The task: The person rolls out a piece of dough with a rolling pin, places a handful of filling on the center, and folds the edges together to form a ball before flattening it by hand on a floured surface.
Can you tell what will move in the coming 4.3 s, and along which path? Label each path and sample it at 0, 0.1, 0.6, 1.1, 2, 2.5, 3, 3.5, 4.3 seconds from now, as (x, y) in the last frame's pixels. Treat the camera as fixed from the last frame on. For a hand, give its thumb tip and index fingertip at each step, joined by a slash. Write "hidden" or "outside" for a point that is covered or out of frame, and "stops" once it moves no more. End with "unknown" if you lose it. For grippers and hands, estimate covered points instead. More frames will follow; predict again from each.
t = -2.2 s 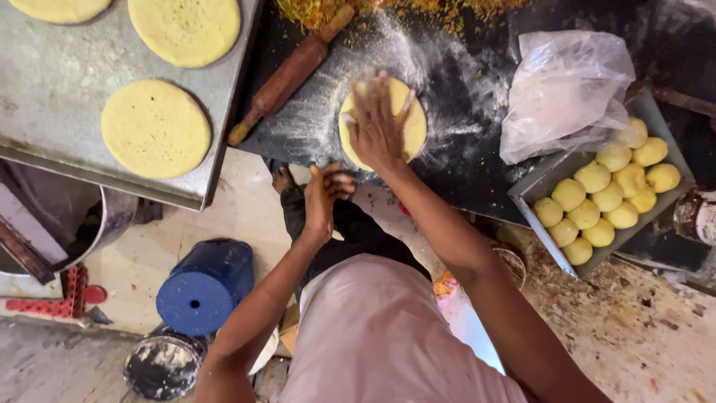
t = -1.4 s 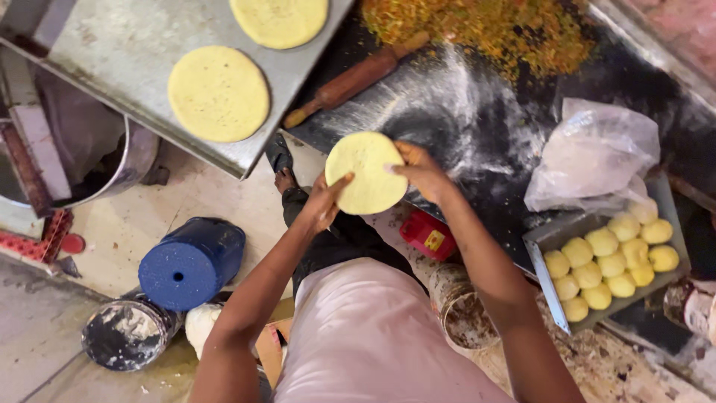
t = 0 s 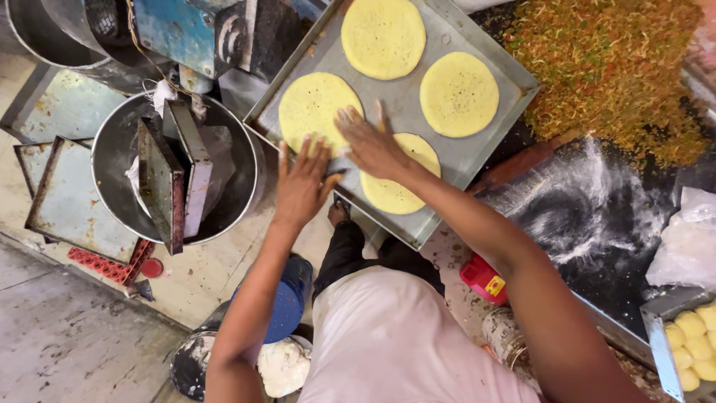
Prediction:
thick stuffed dough disc: (320, 114) (319, 115) (409, 128) stops
empty stained metal baking tray: (81, 201) (81, 201) (81, 201) (81, 201) (81, 201) (81, 201) (81, 201) (146, 305) (211, 191)
left hand: (337, 174)/(326, 146) (348, 170)/(334, 144) (347, 178)/(335, 152) (339, 207)/(315, 193) (192, 280)/(170, 277) (237, 298)/(240, 297) (207, 293)/(219, 294) (179, 293)/(185, 297) (198, 245)/(183, 238)
right hand: (348, 150)/(339, 117) (348, 133)/(341, 100) (360, 114)/(352, 89) (332, 147)/(311, 131) (214, 229)/(190, 228) (242, 249)/(230, 247) (233, 235)/(221, 233) (230, 228)/(217, 224) (249, 161)/(268, 125)

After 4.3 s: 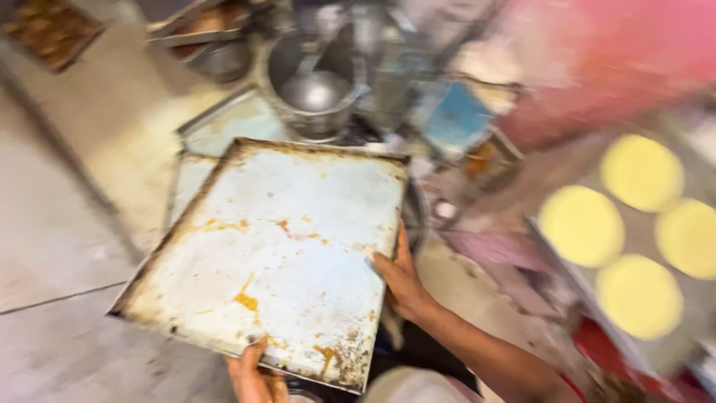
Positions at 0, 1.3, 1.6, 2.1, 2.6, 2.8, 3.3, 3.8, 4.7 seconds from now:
empty stained metal baking tray: (280, 257) (585, 147) stops
wooden rolling pin: (652, 304) (652, 304) (652, 304) (621, 251) (611, 250) (608, 254) (629, 266) (618, 290) (601, 243)
yellow dough piece: hidden outside outside outside (707, 305) (698, 321) (686, 313) (686, 313) outside
left hand: (262, 340)/(239, 318) (640, 323)/(672, 288) (635, 271)/(645, 230) (603, 262)/(613, 238) (595, 260)/(606, 236) (595, 262)/(609, 238) (643, 281)/(640, 258) (659, 294)/(648, 259) (608, 265)/(588, 248)
right hand: (367, 259)/(392, 219) outside outside outside (663, 307)/(670, 288) (650, 321)/(687, 300) (667, 301)/(656, 300) (693, 315)/(698, 310) outside

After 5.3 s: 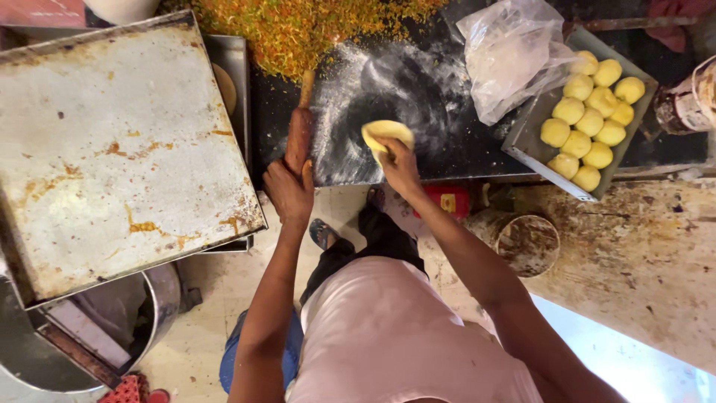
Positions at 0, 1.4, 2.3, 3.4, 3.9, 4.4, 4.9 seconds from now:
wooden rolling pin: (299, 139) (352, 156) (303, 146) (289, 143) (284, 147) (362, 111) (359, 133)
yellow dough piece: (386, 140) (356, 120) (364, 140) (352, 129) (356, 133) (356, 106) (356, 106)
left hand: (310, 163)/(284, 164) (349, 170)/(325, 147) (310, 174)/(283, 169) (297, 170)/(272, 169) (298, 176)/(271, 174) (347, 121)/(330, 102) (353, 145)/(324, 122)
right hand: (382, 150)/(381, 135) (399, 143)/(401, 130) (370, 180)/(369, 147) (372, 105)/(380, 92) (386, 120)/(394, 103) (403, 75)/(401, 71) (408, 121)/(408, 115)

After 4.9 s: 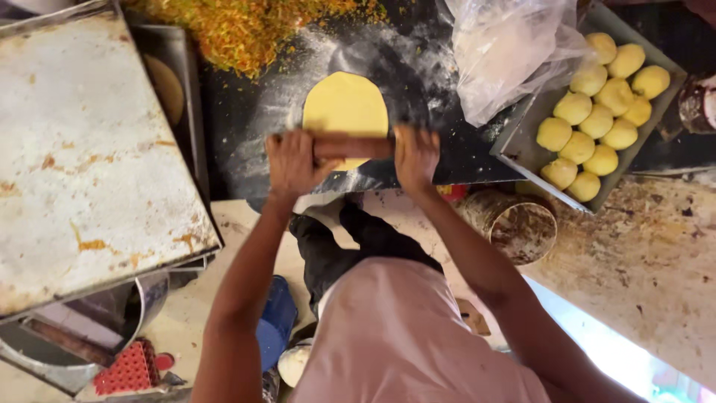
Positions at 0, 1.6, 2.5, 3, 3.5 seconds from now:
wooden rolling pin: (348, 147) (342, 86) (330, 104) (266, 152) (202, 138)
yellow dough piece: (345, 120) (345, 120) (345, 120) (340, 131) (329, 107)
left hand: (341, 160)/(310, 136) (318, 70)/(288, 47) (309, 102)/(282, 96) (268, 184)/(241, 175) (245, 166)/(206, 149)
right hand: (400, 132)/(400, 125) (393, 52)/(395, 44) (376, 65)/(378, 57) (360, 95)/(366, 80) (323, 74)/(318, 62)

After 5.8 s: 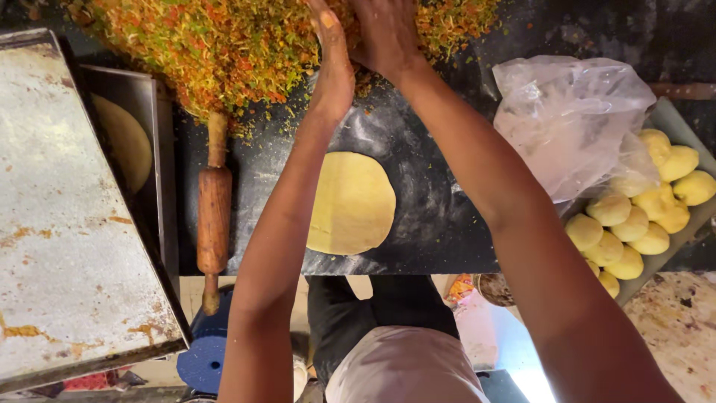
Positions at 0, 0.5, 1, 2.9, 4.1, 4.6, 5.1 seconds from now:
yellow dough piece: (345, 203) (345, 203) (345, 203) (345, 203) (345, 203) (345, 203) (395, 225)
handful of shredded vegetable filling: hidden hidden (476, 21) (376, 157) stops
left hand: (323, 25)/outside (270, 112)/(283, 66) (365, 160)/(359, 134) (380, 145)/(384, 116) outside (331, 73)/(317, 58) (328, 142)/(323, 131)

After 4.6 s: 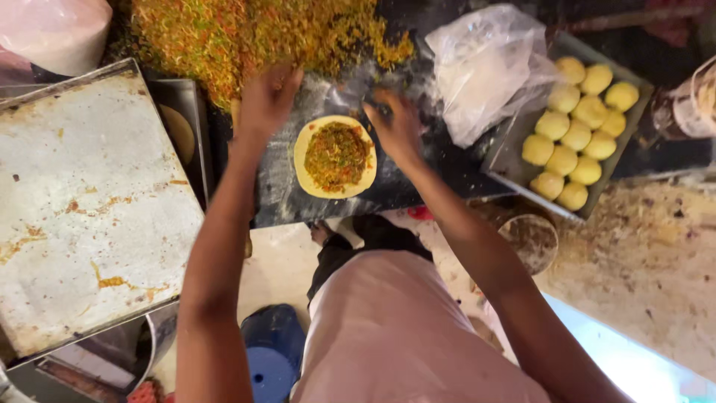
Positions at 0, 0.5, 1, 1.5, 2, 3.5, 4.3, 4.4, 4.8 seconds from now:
yellow dough piece: (335, 157) (344, 148) (345, 147) (352, 154) (353, 151) (354, 152) stops
handful of shredded vegetable filling: (336, 156) (344, 147) (344, 147) (352, 148) (348, 139) (349, 134) (355, 181) (353, 179) (351, 176)
left hand: (293, 74)/(285, 68) (309, 143)/(304, 135) (293, 142)/(293, 139) (342, 148)/(342, 143) (353, 155)/(349, 143) (344, 148)/(341, 141) (347, 147)/(347, 135) (348, 145)/(347, 126) (350, 148)/(354, 133)
right hand: (354, 106)/(370, 84) (377, 148)/(379, 145) (396, 142)/(395, 138) (358, 152)/(359, 143) (369, 155)/(351, 125) (341, 124)/(333, 127) (361, 131)/(353, 128) (371, 139)/(354, 134) (378, 121)/(367, 110)

